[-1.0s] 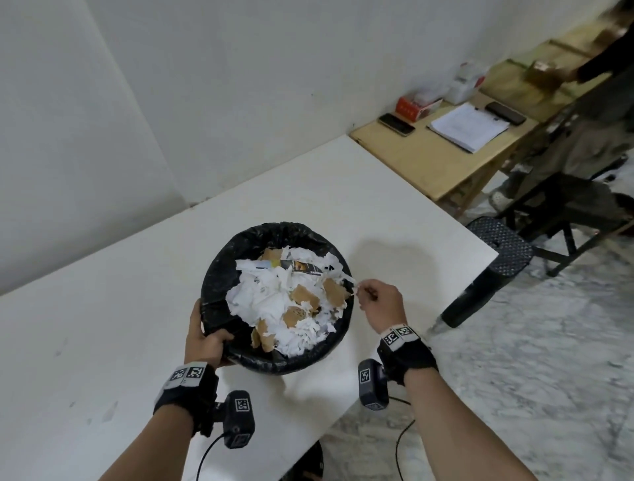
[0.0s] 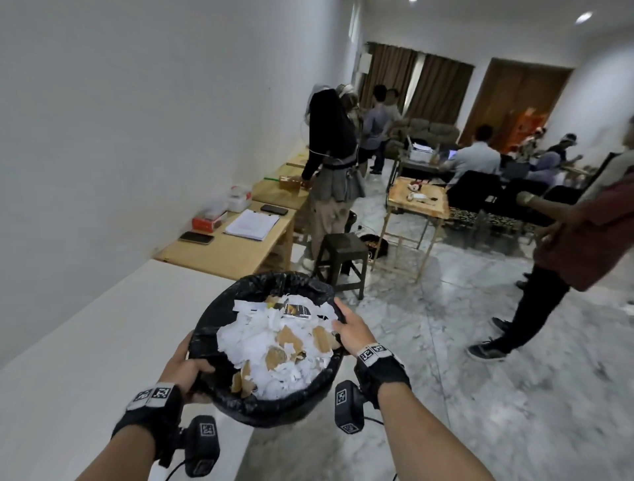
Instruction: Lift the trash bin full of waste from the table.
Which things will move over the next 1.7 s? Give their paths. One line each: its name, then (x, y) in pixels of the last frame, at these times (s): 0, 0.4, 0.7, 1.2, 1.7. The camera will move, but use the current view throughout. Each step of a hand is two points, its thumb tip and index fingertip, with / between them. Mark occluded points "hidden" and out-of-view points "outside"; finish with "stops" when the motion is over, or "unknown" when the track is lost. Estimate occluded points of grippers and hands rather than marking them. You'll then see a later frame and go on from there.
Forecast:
black trash bin filled with paper scraps: (267, 347) (354, 325) (367, 329) (353, 364) (324, 402)
left hand: (205, 377)/(203, 331) (309, 339)/(295, 306) (327, 337)/(322, 307) (318, 378)/(313, 369) (297, 418)/(290, 401)
right hand: (332, 321)/(330, 297) (410, 313)/(406, 291) (417, 323)/(414, 303) (393, 359)/(388, 343) (356, 399)/(352, 387)

